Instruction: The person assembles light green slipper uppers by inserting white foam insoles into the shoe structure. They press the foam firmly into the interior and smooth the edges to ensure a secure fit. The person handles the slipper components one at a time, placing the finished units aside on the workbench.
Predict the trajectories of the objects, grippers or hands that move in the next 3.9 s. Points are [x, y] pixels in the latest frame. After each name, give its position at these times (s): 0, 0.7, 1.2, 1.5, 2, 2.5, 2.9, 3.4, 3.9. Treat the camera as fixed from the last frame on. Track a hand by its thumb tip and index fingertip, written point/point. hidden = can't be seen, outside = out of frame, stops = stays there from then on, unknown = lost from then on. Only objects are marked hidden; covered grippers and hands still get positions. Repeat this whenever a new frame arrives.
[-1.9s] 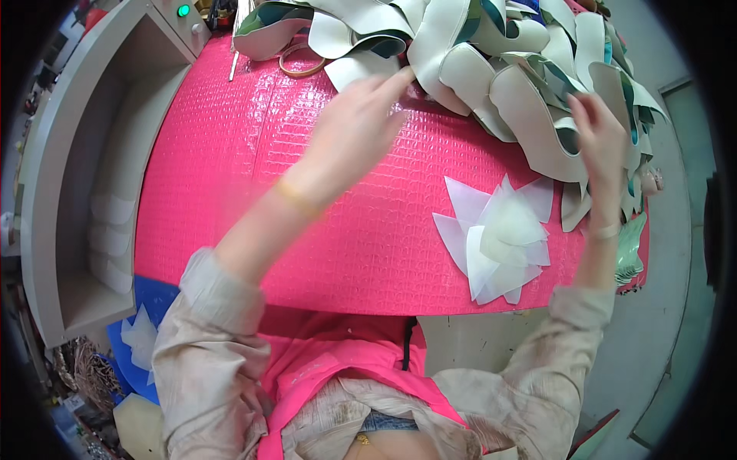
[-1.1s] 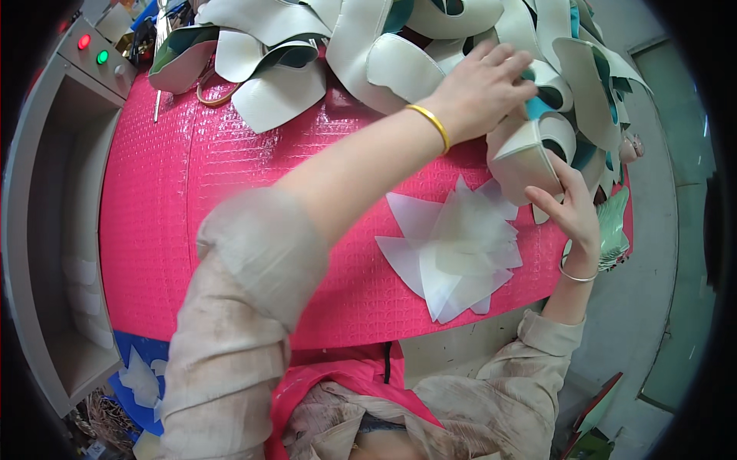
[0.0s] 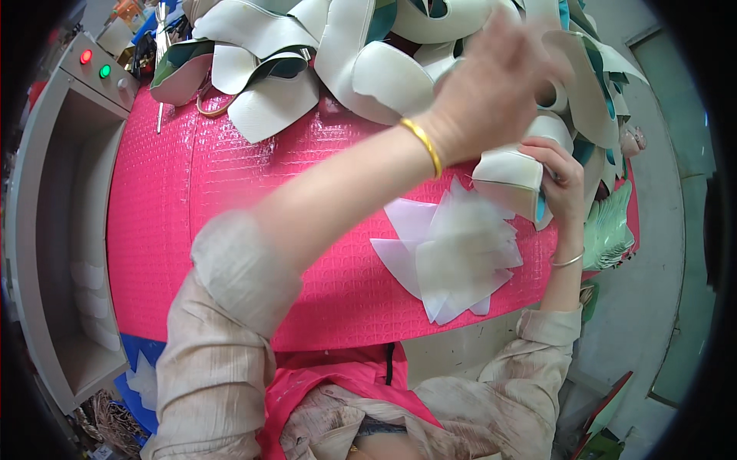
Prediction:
light green shoe upper with teal lining: [514, 175] [663, 226] [306, 307] [271, 255] [258, 291] [246, 266] [255, 220] [262, 277] [269, 301]
left hand: [525, 75]/[551, 57] [479, 102]/[492, 70] [302, 300]/[282, 282] [251, 284]/[256, 253] [243, 289]/[239, 247] [233, 285]/[231, 249] [241, 269]/[233, 237] [251, 299]/[252, 262] [236, 324]/[250, 315]
right hand: [534, 165]/[525, 149] [691, 246]/[692, 233] [290, 246]/[294, 162] [300, 245]/[290, 218] [265, 270]/[265, 264] [253, 276]/[251, 267] [263, 286]/[266, 279] [231, 247]/[216, 237] [264, 285]/[258, 275]

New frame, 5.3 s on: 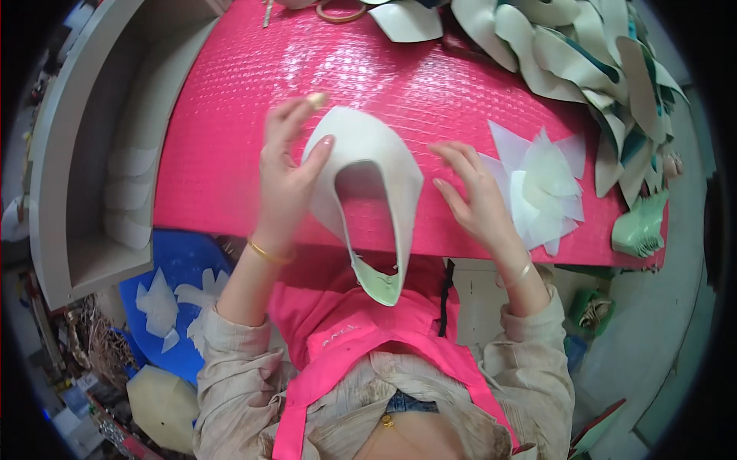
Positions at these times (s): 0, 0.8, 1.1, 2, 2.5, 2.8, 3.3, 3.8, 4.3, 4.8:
light green shoe upper with teal lining: [366, 190] [354, 168] [354, 168] [354, 168] [368, 192] [357, 214] [351, 223] [350, 225] [351, 229] [318, 148]
translucent triangular toe stiffener: [571, 153] [574, 154] [581, 160] [587, 178] [384, 122] [343, 158] [285, 171] [283, 171] [273, 189] [269, 103]
left hand: [329, 136]/[312, 91] [541, 187]/[538, 177] [539, 174]/[547, 156] [579, 186]/[570, 167] [330, 164]/[301, 118] [310, 212]/[313, 184] [299, 179]/[296, 190] [290, 189]/[276, 171] [290, 244]/[302, 217] [158, 158]/[152, 153]
right hand: [441, 180]/[438, 147] [568, 150]/[565, 136] [562, 152]/[561, 138] [615, 175]/[620, 159] [408, 116]/[385, 120] [386, 151]/[373, 157] [352, 157]/[349, 146] [349, 161]/[360, 149] [375, 216]/[357, 171] [340, 109]/[326, 88]

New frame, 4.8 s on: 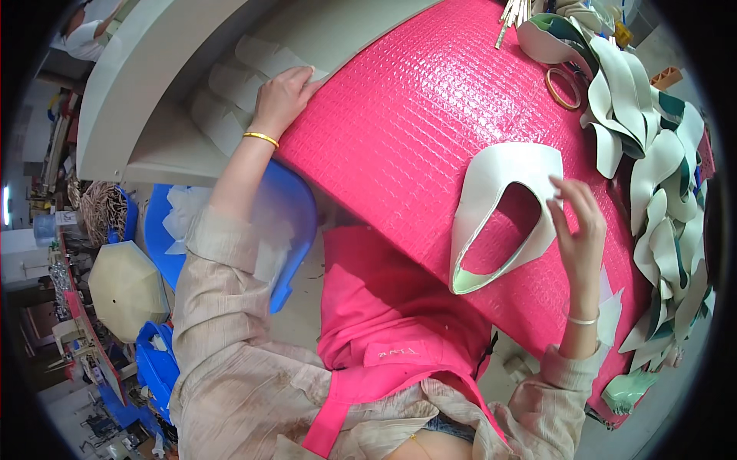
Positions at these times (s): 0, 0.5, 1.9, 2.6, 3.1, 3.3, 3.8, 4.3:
light green shoe upper with teal lining: [504, 209] [502, 209] [589, 200] [600, 198] [607, 213] [609, 210] [630, 189] [569, 229]
long white heel stiffener strip: [274, 60] [246, 54] [638, 309] [631, 270] [636, 231] [637, 216] [640, 252] [576, 274]
left hand: [318, 80]/[312, 69] [288, 34]/[286, 35] [598, 249]/[585, 238] [621, 249]/[600, 255] [670, 151]/[657, 194] [682, 126]/[669, 169] [602, 252]/[619, 242] [533, 297]/[537, 289]
right hand: [553, 203]/[556, 180] [548, 209]/[544, 197] [635, 303]/[667, 275] [625, 264]/[661, 229] [598, 249]/[656, 235] [585, 217]/[605, 196] [661, 259]/[666, 244] [602, 238]/[607, 233]

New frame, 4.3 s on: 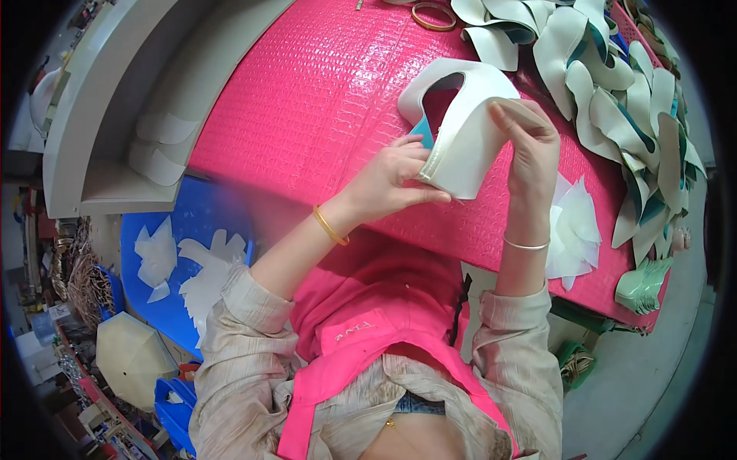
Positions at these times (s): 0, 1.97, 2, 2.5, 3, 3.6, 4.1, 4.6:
light green shoe upper with teal lining: [461, 121] [396, 93] [398, 91] [393, 90] [412, 93] [361, 73] [346, 48] [440, 49]
long white heel stiffener strip: [472, 149] [393, 100] [396, 98] [423, 117] [414, 85] [358, 53] hidden hidden
left hand: [446, 199]/[449, 190] [356, 57]/[384, 82] [367, 59]/[387, 81] [438, 179]/[438, 158] [378, 116]/[383, 100] [316, 78]/[294, 73] [249, 27]/outside outside
right hand: [493, 108]/[499, 102] [413, 140]/[404, 141] [421, 135]/[409, 136] [468, 73]/[430, 88] [396, 124]/[400, 101] [411, 64]/[423, 51] [451, 39]/[461, 28] outside

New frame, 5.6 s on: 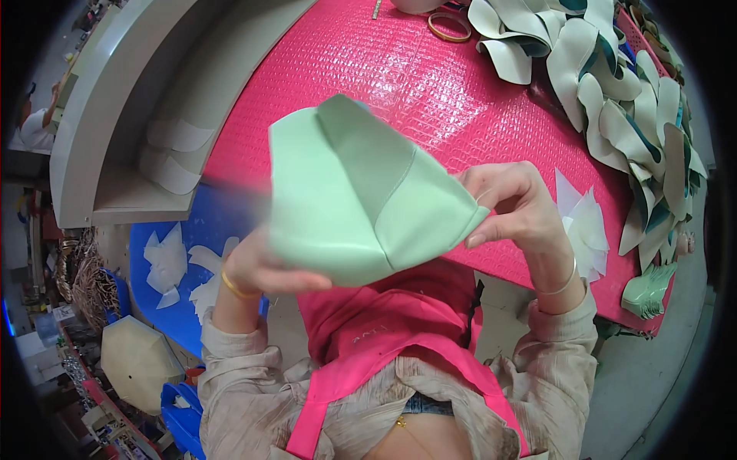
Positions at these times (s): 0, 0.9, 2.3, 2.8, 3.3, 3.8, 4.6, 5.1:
light green shoe upper with teal lining: [363, 195] [266, 254] [470, 244] [462, 235] [455, 164] [410, 106] [400, 158] [371, 167]
long white heel stiffener strip: hidden hidden [383, 290] [385, 285] [397, 185] hidden hidden hidden
left hand: [322, 293]/[340, 262] [322, 265]/[343, 250] [334, 250]/[354, 233] [328, 247]/[335, 234] [388, 251]/[399, 228] [367, 124]/[409, 97] [355, 180]/[392, 137] [363, 294]/[364, 274]
right hand: [473, 251]/[468, 233] [441, 261]/[451, 238] [420, 229]/[413, 216] [409, 224]/[396, 209] [470, 336]/[446, 323] [496, 131]/[481, 81] [406, 65]/[426, 104] [430, 191]/[401, 173]

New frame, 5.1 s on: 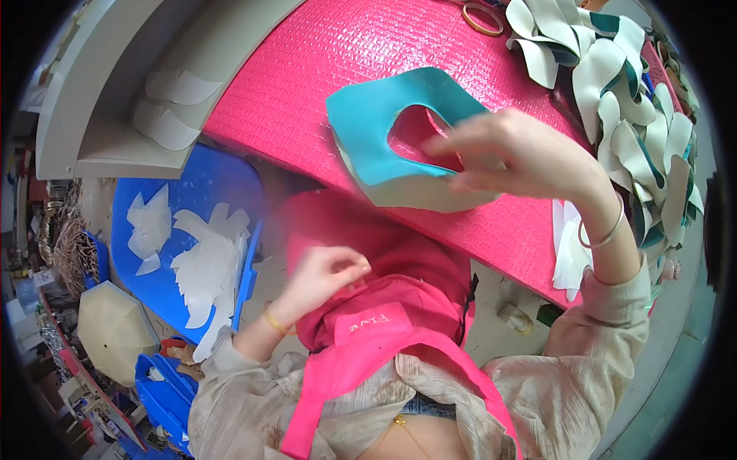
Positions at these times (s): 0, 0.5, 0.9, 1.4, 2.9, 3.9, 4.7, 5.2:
light green shoe upper with teal lining: [409, 138] [436, 142] [433, 99] [441, 158] [405, 137] [557, 148] [536, 162] [545, 165]
left hand: [371, 273]/[373, 252] [415, 174]/[433, 163] [432, 132]/[435, 127] [435, 195]/[436, 189] [469, 197]/[480, 175] [488, 187]/[487, 184] [485, 185]/[499, 177] [488, 190]/[503, 178]
right hand: [467, 174]/[440, 150] [484, 185]/[481, 180] [497, 144]/[497, 147] [480, 195]/[474, 184] [481, 161]/[479, 147] [530, 159]/[525, 153] [520, 159]/[520, 134] [519, 164]/[518, 140]

